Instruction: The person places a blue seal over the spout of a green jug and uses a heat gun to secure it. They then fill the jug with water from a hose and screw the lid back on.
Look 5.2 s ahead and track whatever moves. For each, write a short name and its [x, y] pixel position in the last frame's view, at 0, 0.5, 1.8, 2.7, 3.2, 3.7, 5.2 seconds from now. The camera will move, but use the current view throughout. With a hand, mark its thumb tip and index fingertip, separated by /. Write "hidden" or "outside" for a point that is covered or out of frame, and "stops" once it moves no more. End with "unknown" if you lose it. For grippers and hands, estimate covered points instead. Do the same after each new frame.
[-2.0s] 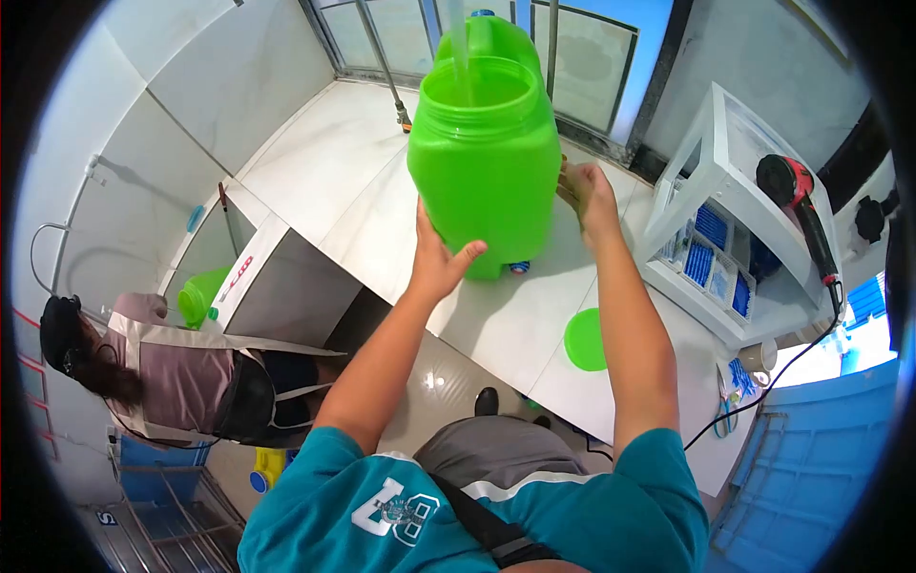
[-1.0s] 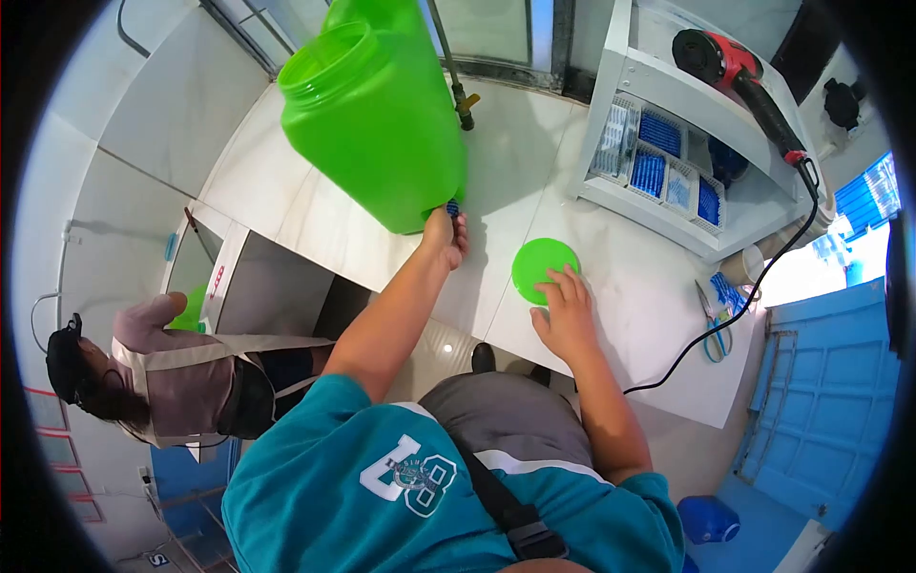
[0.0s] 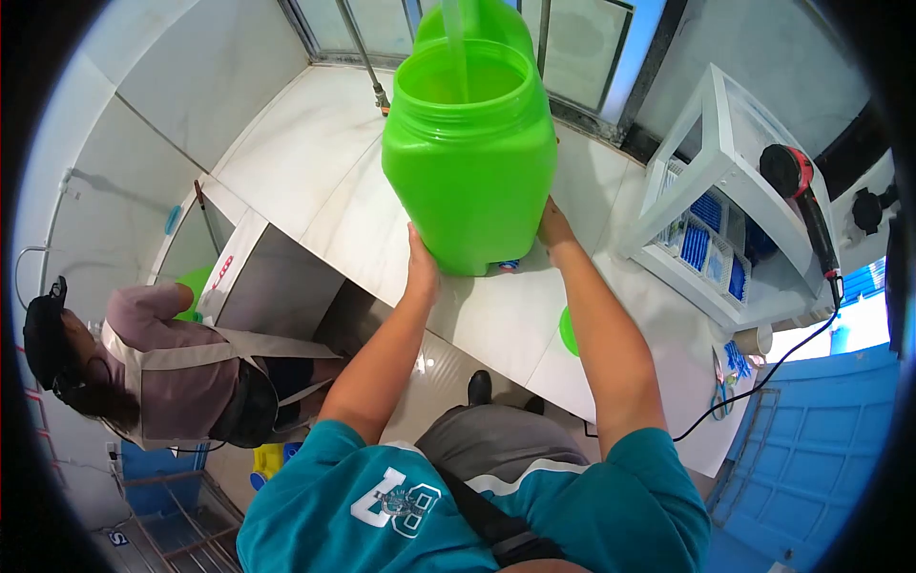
green plastic water jug: [471, 155] [477, 155] [467, 176] stops
left hand: [406, 224]/[423, 218] [426, 257]/[433, 231] [488, 301]/[435, 270] [528, 326]/[536, 299] [529, 328]/[534, 301] unknown
right hand: [539, 183]/[527, 185] [547, 167]/[536, 165] [646, 332]/[665, 317] [643, 342]/[662, 324] stops

